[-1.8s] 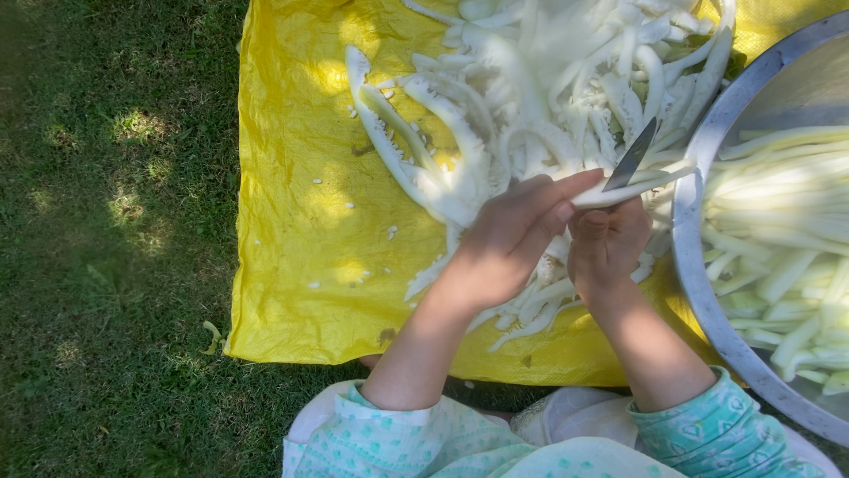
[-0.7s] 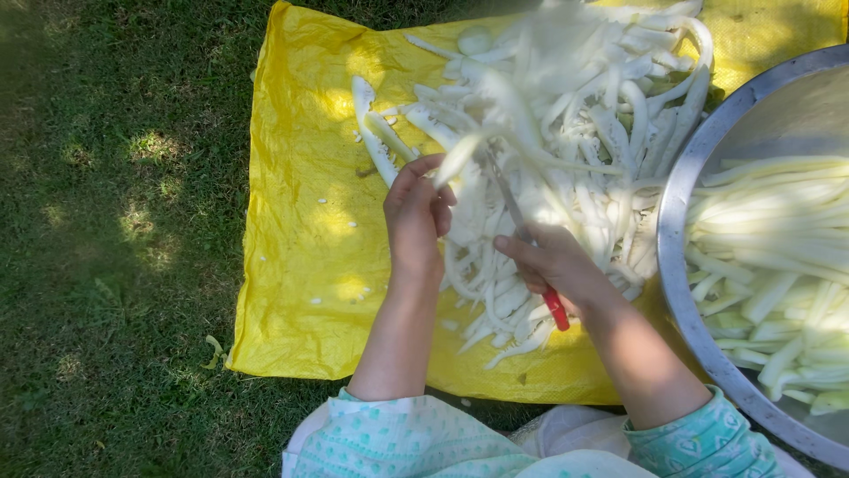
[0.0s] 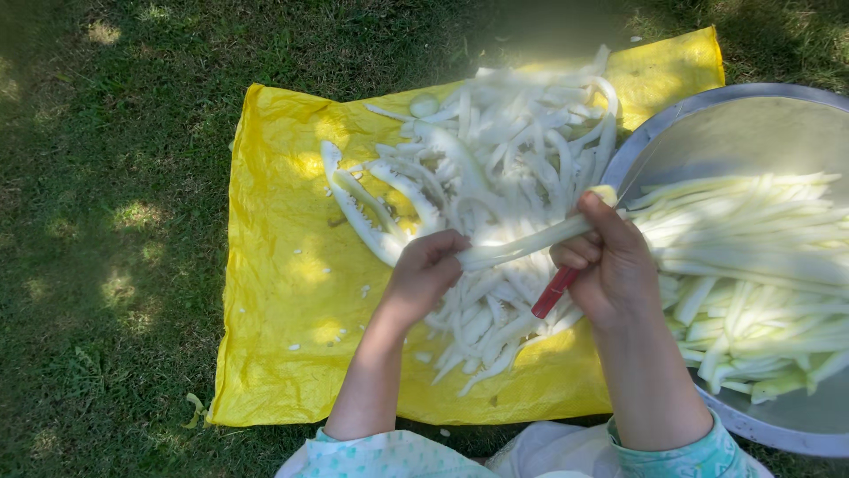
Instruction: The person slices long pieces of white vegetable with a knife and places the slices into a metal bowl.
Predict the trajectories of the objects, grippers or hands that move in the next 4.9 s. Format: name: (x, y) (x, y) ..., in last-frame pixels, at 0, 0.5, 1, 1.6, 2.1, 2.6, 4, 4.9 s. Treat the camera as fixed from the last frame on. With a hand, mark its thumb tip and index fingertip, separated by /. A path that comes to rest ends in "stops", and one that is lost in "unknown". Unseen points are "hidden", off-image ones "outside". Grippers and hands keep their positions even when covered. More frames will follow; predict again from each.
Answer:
red-handled knife: (593, 239) (830, 226) (833, 296) (717, 278) (523, 274) (433, 242) (401, 226) (487, 263)
long thin white vegetable strip: (533, 242) (691, 259) (757, 263) hidden hidden hidden hidden hidden
long greenish-white vegetable piece: (370, 203) (370, 203) (370, 203) (370, 203) (370, 203) (370, 203) (370, 203) (464, 261)
left hand: (462, 266)/(474, 261) (572, 259)/(577, 254) (664, 252)/(668, 230) (641, 218)/(652, 216) (454, 262)/(459, 238) (335, 248)/(332, 227) (321, 247)/(320, 229) (425, 226)/(456, 231)
right hand: (591, 199)/(595, 210) (816, 199)/(813, 212) outside/(843, 264) (754, 261)/(733, 251) (520, 265)/(521, 246) (412, 248)/(424, 240) (388, 237)/(397, 232) (468, 274)/(471, 276)

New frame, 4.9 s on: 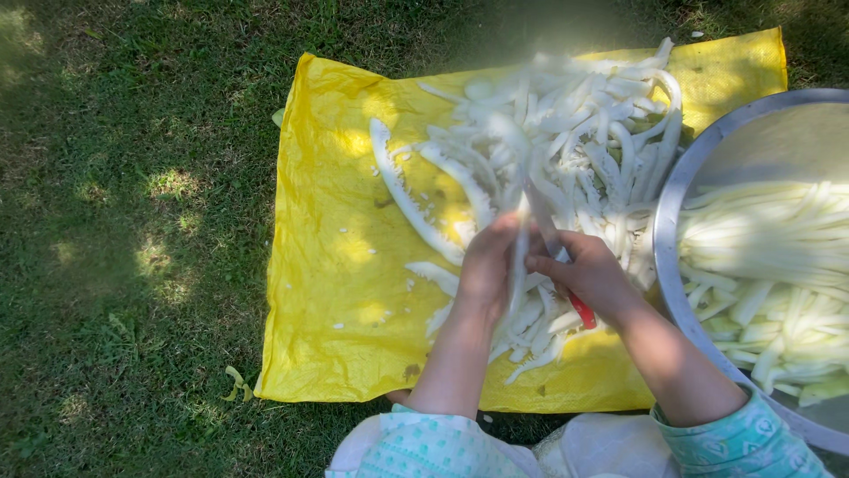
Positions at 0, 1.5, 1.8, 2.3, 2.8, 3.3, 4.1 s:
red-handled knife: (557, 255) (613, 220) (608, 234) (600, 237) (572, 242) (570, 231) (556, 235)
long greenish-white vegetable piece: (520, 252) (546, 233) (561, 253) (560, 251) (552, 247) (552, 255) (552, 235)
left hand: (508, 212)/(536, 219) (554, 242)/(553, 208) (565, 255)/(573, 227) (569, 253)/(578, 227) (555, 246)/(565, 223) (552, 247)/(555, 226) (542, 252)/(552, 234)
right hand: (537, 265)/(537, 267) (581, 238)/(595, 219) (563, 277)/(608, 240) (557, 267)/(599, 241) (551, 255)/(561, 247) (576, 231)/(573, 262) (546, 249)/(545, 251)

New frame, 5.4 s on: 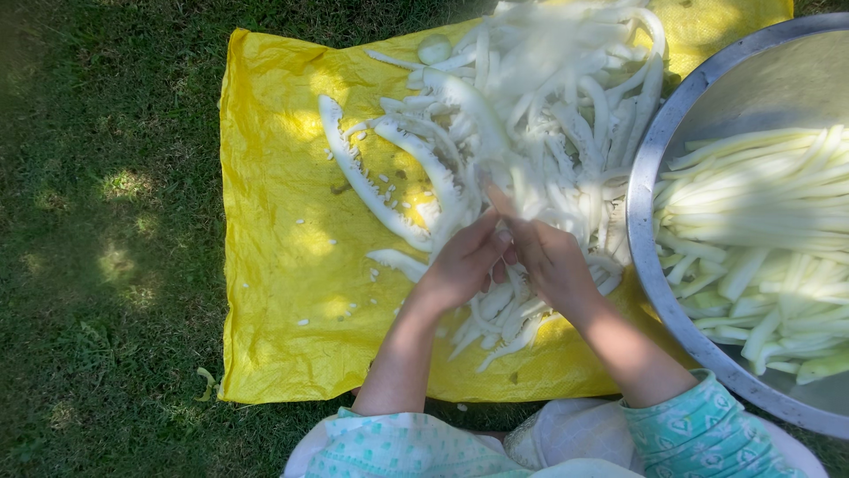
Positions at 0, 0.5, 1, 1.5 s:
red-handled knife: (513, 222) (527, 230) (508, 235) (484, 255)
long greenish-white vegetable piece: (520, 212) (514, 227) (493, 243) (493, 234)
left hand: (501, 226)/(519, 224) (502, 235)/(520, 220) (481, 214)/(508, 224) (435, 200)/(510, 206)
right hand: (521, 228)/(507, 239) (493, 262)/(530, 243) (490, 258)/(506, 244) (479, 264)/(480, 283)

